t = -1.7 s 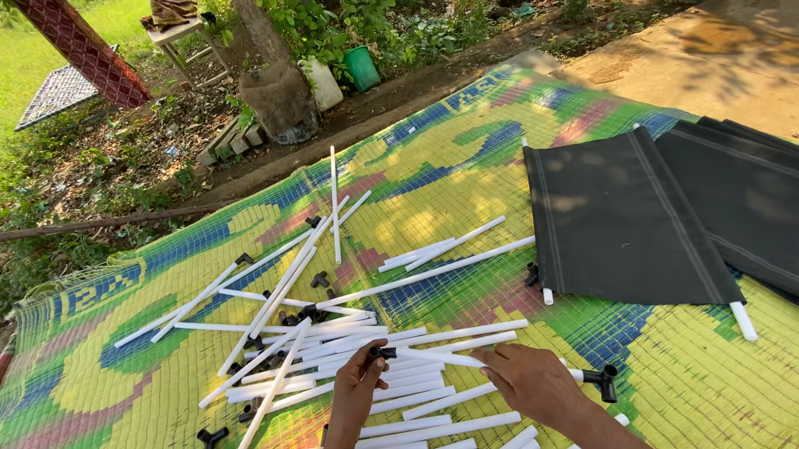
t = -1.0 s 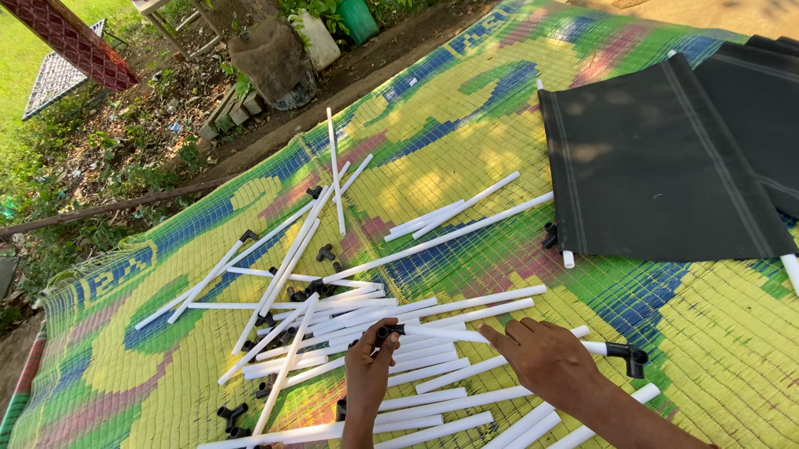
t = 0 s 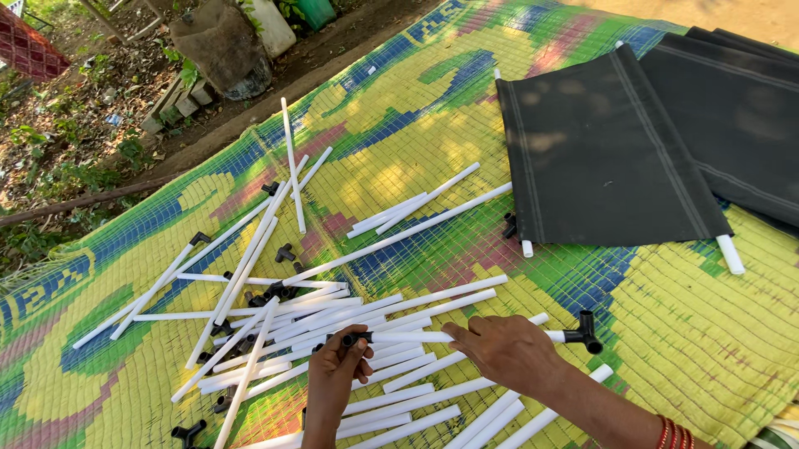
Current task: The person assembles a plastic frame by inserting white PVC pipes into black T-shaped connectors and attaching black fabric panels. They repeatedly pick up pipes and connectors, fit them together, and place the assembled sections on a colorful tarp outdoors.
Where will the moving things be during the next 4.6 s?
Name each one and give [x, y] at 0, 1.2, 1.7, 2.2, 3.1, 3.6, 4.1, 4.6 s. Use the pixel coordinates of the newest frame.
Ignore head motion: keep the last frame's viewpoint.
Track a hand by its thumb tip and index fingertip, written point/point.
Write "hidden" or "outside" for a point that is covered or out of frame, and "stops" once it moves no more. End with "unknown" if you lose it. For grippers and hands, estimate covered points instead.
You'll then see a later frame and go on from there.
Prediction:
short white pipe with black end connector: [472, 337] [464, 321] [473, 316] [455, 330] [415, 303] [422, 307] [428, 298] [437, 306]
black plastic pipe connector: [356, 339] [351, 332] [353, 325] [342, 351] [308, 353] [324, 354] [321, 343] [327, 341]
left hand: [362, 340]/[367, 329] [357, 333]/[362, 326] [336, 326]/[359, 319] [357, 327]/[364, 345] [305, 330]/[327, 343] [325, 325]/[342, 339] [282, 340]/[336, 331] [291, 337]/[345, 320]
right hand: [456, 349]/[448, 325] [463, 332]/[494, 323] [473, 325]/[500, 325] [457, 340]/[475, 321] [532, 239]/[504, 248] [522, 270]/[508, 261] [528, 255]/[511, 263] [525, 248]/[515, 275]

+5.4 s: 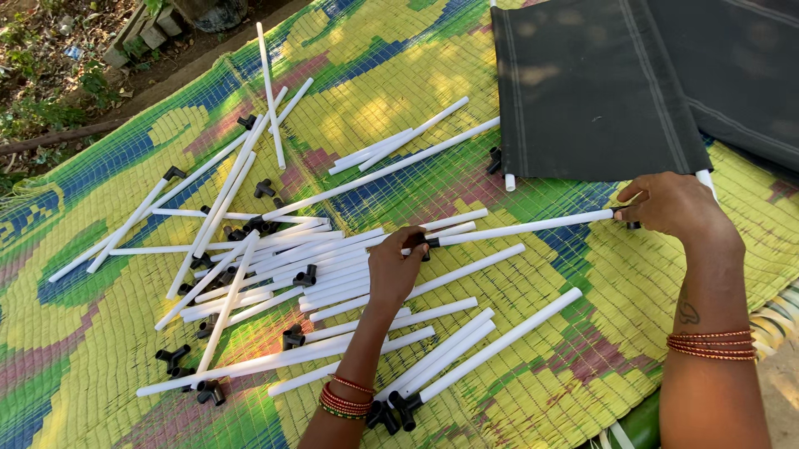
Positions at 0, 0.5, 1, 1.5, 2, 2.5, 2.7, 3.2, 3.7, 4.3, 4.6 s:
short white pipe with black end connector: [524, 228] [528, 225] [526, 225] [526, 226] [525, 228] [524, 227] [520, 228] [522, 227] [510, 229] [555, 206] [538, 243]
black plastic pipe connector: [422, 243] [429, 244] [428, 250] [431, 250] [434, 252] [427, 244] [426, 242] [426, 241] [411, 243] [461, 148] [474, 157]
left hand: [424, 246]/[421, 230] [434, 249]/[421, 234] [433, 251]/[424, 238] [434, 251]/[425, 238] [427, 253]/[427, 237] [433, 259]/[422, 227] [429, 257]/[419, 225] [420, 254]/[412, 225] [329, 259]/[325, 244] [369, 284]/[361, 267] [397, 297]/[393, 275]
right hand: [619, 217]/[622, 204] [632, 212]/[633, 198] [622, 202]/[627, 196] [616, 196]/[626, 198] [595, 210]/[616, 182] [628, 213]/[635, 210] [621, 219]/[629, 212] [598, 183]/[617, 173] [493, 238]/[494, 222] [528, 205]/[538, 193] [512, 222]/[530, 216]

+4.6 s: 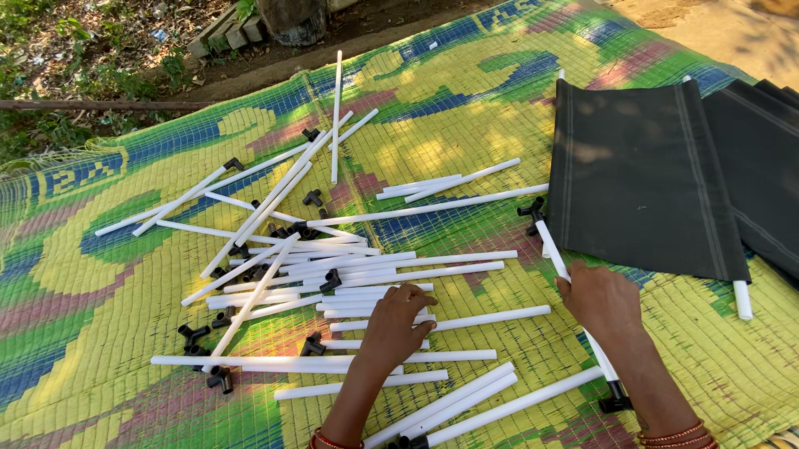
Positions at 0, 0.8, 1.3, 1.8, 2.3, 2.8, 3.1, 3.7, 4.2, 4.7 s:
short white pipe with black end connector: [578, 306] [616, 280] [612, 284] [601, 285] [608, 288] [608, 293] [604, 299] [596, 294] [644, 279] [663, 272]
black plastic pipe connector: [533, 210] [533, 204] [524, 214] [509, 229] [517, 233] [511, 235] [506, 239] [507, 233] [554, 197] [573, 187]
long white pipe with black connectors: [429, 207] [429, 207] [429, 207] [429, 207] [429, 207] [429, 207] [437, 208] [393, 193] [333, 262] [371, 297]
medium white pipe: [253, 299] [253, 299] [253, 299] [253, 299] [264, 291] [284, 298] [262, 310] stops
medium white pipe: [469, 321] [453, 282] [469, 325] stops
left hand: [432, 326]/[432, 304] [424, 301]/[421, 290] [427, 322]/[428, 305] [347, 295]/[335, 272] [276, 295]/[262, 281] [300, 283]/[288, 271] [411, 231]/[404, 210] [373, 200]/[383, 190] [319, 275]/[315, 262] [349, 309]/[337, 303]
right hand: [558, 279]/[576, 278] [591, 274]/[604, 266] [587, 279]/[603, 268] [578, 286]/[590, 277] [587, 293]/[595, 278] [584, 292]/[596, 280] [573, 293]/[584, 284] [574, 285]/[581, 277] [613, 265]/[626, 259] [631, 259]/[644, 252]

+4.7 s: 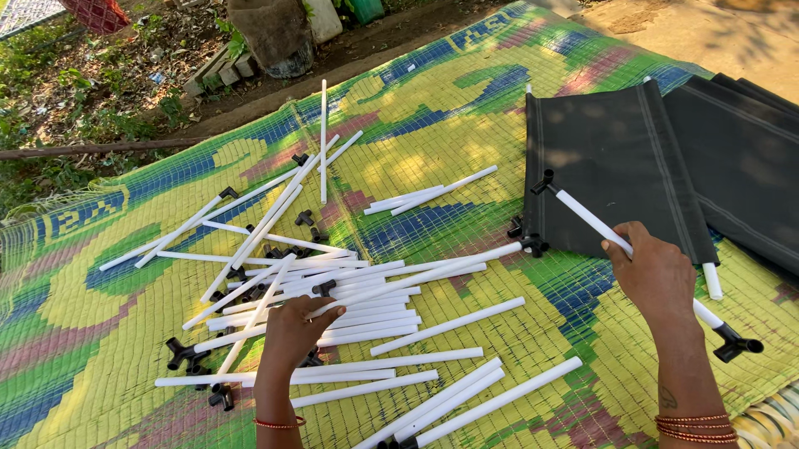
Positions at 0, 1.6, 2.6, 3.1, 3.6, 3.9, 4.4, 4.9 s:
short white pipe with black end connector: [639, 258] [586, 248] [583, 257] [581, 261] [598, 271] [605, 272] [578, 266] [672, 254]
black plastic pipe connector: [546, 183] [521, 217] [519, 227] [517, 232] [495, 256] [493, 247] [484, 225] [575, 164]
long white pipe with black connectors: [360, 297] [399, 361] stops
long white pipe: [323, 141] [323, 141] [323, 141] [321, 107] [557, 222] [502, 290] [422, 289] [372, 288]
medium white pipe: [255, 316] [298, 334] [293, 338] stops
left hand: [342, 312]/[332, 307] [297, 313]/[284, 315] [330, 182]/[315, 176] [328, 172]/[326, 187] [409, 308]/[394, 304] [374, 352]/[360, 341] [351, 316]/[348, 303] [357, 310]/[349, 299]
right hand: [606, 247]/[619, 240] [567, 248]/[579, 253] unknown

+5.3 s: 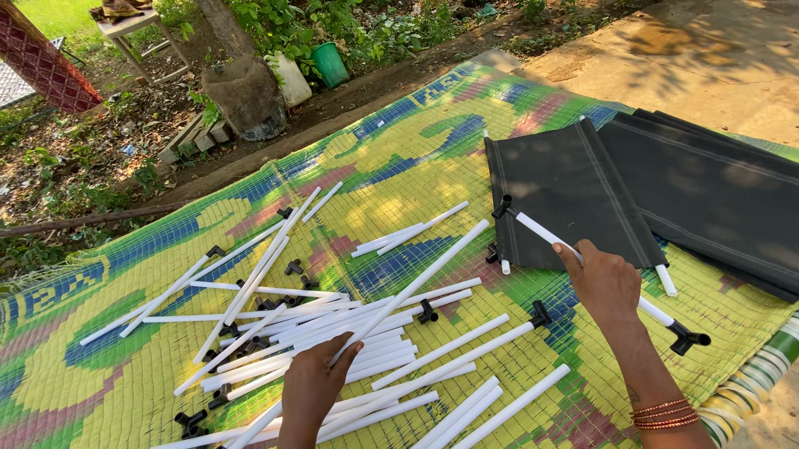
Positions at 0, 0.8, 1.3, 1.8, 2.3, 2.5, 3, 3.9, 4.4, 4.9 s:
short white pipe with black end connector: [593, 268] [581, 270] [577, 272] [580, 268] [578, 275] [580, 272] [582, 270] [615, 294] [598, 261] [600, 277]
black plastic pipe connector: [504, 207] [494, 210] [491, 206] [483, 212] [482, 222] [491, 210] [492, 203] [532, 223] [522, 201] [608, 209]
long white pipe: [368, 328] [372, 322] [375, 322] [364, 328] [370, 331] [389, 326] [389, 319] [427, 323] [420, 300] [426, 323]
left hand: [359, 344]/[349, 337] [360, 342]/[350, 336] [363, 342]/[353, 333] [349, 350]/[344, 347] [360, 349]/[351, 348] [377, 346]/[368, 347] [372, 348]/[367, 346] [399, 363]/[391, 355] [381, 357]/[373, 347] [365, 363]/[361, 341]
right hand: [558, 249]/[579, 265] [546, 252]/[560, 259] [542, 253]/[557, 257] [540, 253]/[555, 246] [536, 259]/[550, 254] [539, 255]/[555, 253] [543, 251]/[559, 251] [553, 240]/[560, 241] [516, 197]/[518, 197] [573, 187]/[556, 190]

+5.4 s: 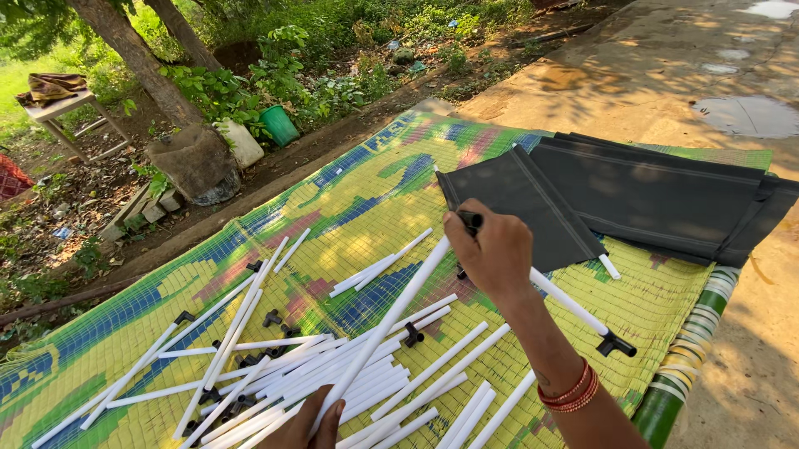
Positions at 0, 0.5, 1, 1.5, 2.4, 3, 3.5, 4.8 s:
short white pipe with black end connector: [543, 283] [526, 273] [509, 285] [513, 280] [550, 265] [560, 260] [540, 240] [589, 237]
black plastic pipe connector: [468, 222] [445, 234] [439, 257] [444, 251] [484, 226] [508, 227] [506, 218] [524, 202]
long white pipe: [372, 344] [363, 354] [358, 373] [361, 369] [380, 317] [409, 303] [417, 292] [420, 293]
left hand: [342, 404]/[331, 383] [351, 387]/[346, 396] [357, 393]/[346, 393] [345, 414]/[333, 404] [269, 426]/[259, 415] [287, 411]/[281, 397] [296, 399]/[293, 386] [322, 380]/[312, 368]
right hand: [452, 216]/[463, 231] [447, 259]/[458, 235] [494, 293]/[498, 276] [510, 285]/[509, 279] [542, 265]/[544, 257] [557, 266]/[561, 260] [533, 274]/[537, 259] [488, 296]/[488, 282]

